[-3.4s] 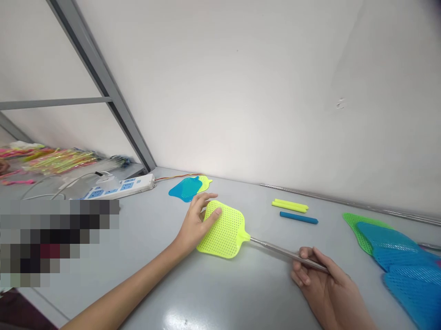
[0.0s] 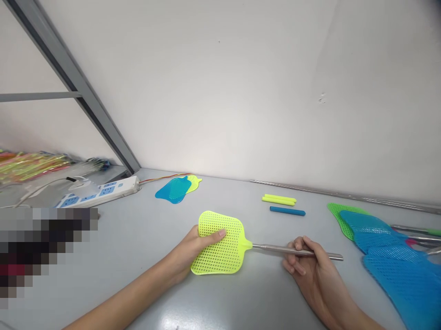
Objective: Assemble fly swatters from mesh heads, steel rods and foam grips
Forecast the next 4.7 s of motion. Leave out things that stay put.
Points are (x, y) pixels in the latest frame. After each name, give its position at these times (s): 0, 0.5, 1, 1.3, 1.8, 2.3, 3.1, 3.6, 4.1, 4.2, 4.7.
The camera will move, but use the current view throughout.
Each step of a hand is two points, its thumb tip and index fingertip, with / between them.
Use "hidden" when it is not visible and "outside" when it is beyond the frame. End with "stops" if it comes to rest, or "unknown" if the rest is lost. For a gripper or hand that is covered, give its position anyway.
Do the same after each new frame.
yellow mesh fly swatter with steel rod: (235, 245) (235, 241) (229, 228) (220, 234) (230, 259) (230, 263) (237, 269) (238, 270) (239, 269) (239, 271) (242, 281)
left hand: (226, 231)/(233, 230) (226, 228)/(233, 227) (222, 219)/(227, 218) (214, 215)/(218, 219) (228, 230)/(233, 243) (230, 244)/(230, 247) (234, 251)/(234, 254) (234, 251)/(235, 254) (236, 250)/(237, 252) (236, 249)/(236, 250) (240, 248)/(240, 252)
right hand: (305, 238)/(300, 251) (304, 236)/(295, 239) (315, 230)/(312, 236) (295, 262)/(297, 283) (289, 309)/(278, 319) (285, 303)/(274, 320) (285, 298)/(281, 326) (285, 298)/(283, 329) (287, 300)/(281, 327) (287, 304)/(280, 329) (291, 325)/outside

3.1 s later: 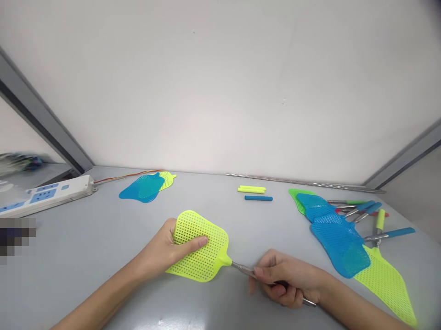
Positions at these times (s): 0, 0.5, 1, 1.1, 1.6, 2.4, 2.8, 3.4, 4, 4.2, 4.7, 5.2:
yellow mesh fly swatter with steel rod: (214, 256) (216, 256) (216, 255) (216, 257) (219, 264) (222, 265) (222, 269) (223, 275) (224, 277) (226, 275) stops
left hand: (211, 239)/(211, 242) (211, 239)/(212, 243) (213, 238)/(214, 241) (212, 238)/(213, 240) (216, 236)/(217, 240) (219, 241)/(219, 243) (220, 242)/(220, 248) (222, 245)/(221, 252) (220, 246)/(216, 251) (223, 245)/(218, 251) (223, 246)/(223, 249) (223, 247)/(223, 251)
right hand: (256, 270)/(253, 293) (256, 271)/(254, 295) (257, 271)/(253, 294) (257, 274)/(252, 296) (260, 289)/(247, 302) (255, 284)/(256, 303) (254, 284)/(255, 306) (249, 285)/(252, 310) (249, 284)/(248, 309) (252, 283)/(251, 309) stops

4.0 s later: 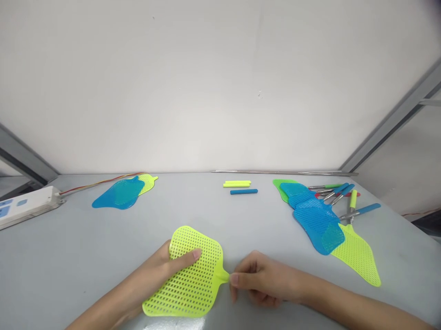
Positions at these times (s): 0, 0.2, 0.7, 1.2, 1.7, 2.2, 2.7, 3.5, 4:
yellow mesh fly swatter with steel rod: (209, 275) (210, 273) (210, 273) (211, 271) (211, 270) (211, 273) (213, 276) (211, 273) (211, 252)
left hand: (203, 246)/(201, 251) (205, 245)/(203, 251) (204, 245)/(207, 248) (204, 246)/(207, 250) (204, 244)/(206, 247) (207, 262)/(206, 253) (211, 271)/(207, 272) (209, 267)/(206, 258) (158, 209)/(176, 202)
right hand: (234, 278)/(235, 301) (236, 276)/(236, 301) (238, 276)/(238, 300) (238, 275)/(238, 299) (237, 274)/(238, 300) (238, 278)/(238, 303) (238, 281)/(238, 304) (238, 277)/(237, 302) (236, 259)/(233, 284)

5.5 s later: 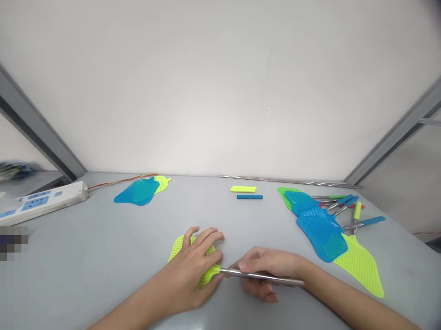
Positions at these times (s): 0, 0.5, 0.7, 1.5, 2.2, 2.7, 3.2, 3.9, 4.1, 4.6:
yellow mesh fly swatter with steel rod: (212, 270) (201, 274) (199, 283) (193, 291) (189, 262) (184, 258) (183, 258) stops
left hand: (219, 271)/(219, 274) (212, 280)/(202, 285) (213, 287)/(205, 297) (220, 285)/(217, 301) (215, 265)/(212, 275) (212, 257)/(205, 269) stops
right hand: (242, 267)/(239, 288) (255, 272)/(243, 275) (257, 271)/(247, 277) (257, 278)/(247, 283) (250, 254)/(238, 264) (265, 207)/(262, 197) (265, 205)/(263, 196) (257, 196)/(256, 189) (254, 194)/(253, 190) (252, 196)/(253, 192)

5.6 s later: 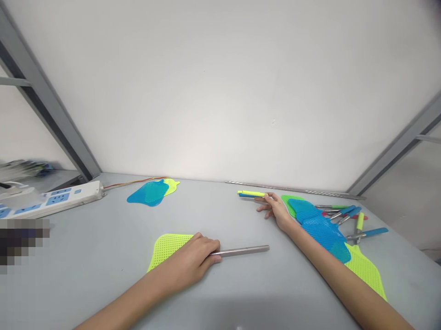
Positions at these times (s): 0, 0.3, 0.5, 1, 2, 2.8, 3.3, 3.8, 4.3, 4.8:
yellow mesh fly swatter with steel rod: (192, 257) (189, 256) (186, 251) (186, 250) (185, 250) (183, 249) (185, 248) (188, 249) (181, 248) (175, 253)
yellow foam grip: (254, 194) (259, 198) (262, 199) (261, 204) (260, 206) (258, 207) (251, 215) (254, 221) (246, 229) (241, 236)
left hand: (221, 255)/(215, 265) (219, 249)/(213, 261) (214, 239)/(211, 250) (215, 234)/(210, 246) (214, 235)/(210, 245) (214, 232)/(209, 244) (214, 234)/(210, 245) (217, 238)/(218, 246) (212, 239)/(208, 252) (215, 244)/(206, 256)
right hand: (266, 194)/(265, 196) (269, 194)/(267, 196) (272, 193)/(270, 198) (270, 196)/(265, 196) (268, 199)/(263, 198) (267, 199)/(262, 199) (257, 204)/(256, 213) (255, 206)/(254, 217) (246, 216)/(243, 225) (244, 235)/(251, 243)

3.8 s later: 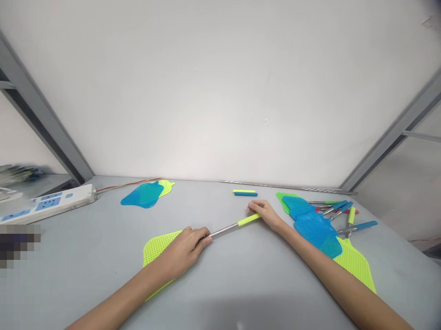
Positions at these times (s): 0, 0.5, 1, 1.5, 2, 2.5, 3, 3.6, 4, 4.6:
yellow mesh fly swatter with steel rod: (183, 249) (176, 249) (169, 254) (168, 260) (166, 267) (161, 259) (162, 258) (161, 260) stops
yellow foam grip: (249, 219) (240, 228) (235, 235) (233, 244) (230, 250) (227, 246) stops
left hand: (211, 237)/(213, 245) (207, 239)/(203, 251) (210, 243)/(201, 256) (210, 251)/(204, 264) (211, 259)/(205, 271) (211, 249)/(202, 263) (212, 252)/(209, 263) (213, 251)/(209, 263) stops
right hand: (249, 205)/(249, 215) (240, 214)/(238, 224) (238, 233)/(245, 241) (233, 241)/(244, 248) (229, 247)/(240, 254) (229, 241)/(237, 252) (228, 240)/(233, 252) stops

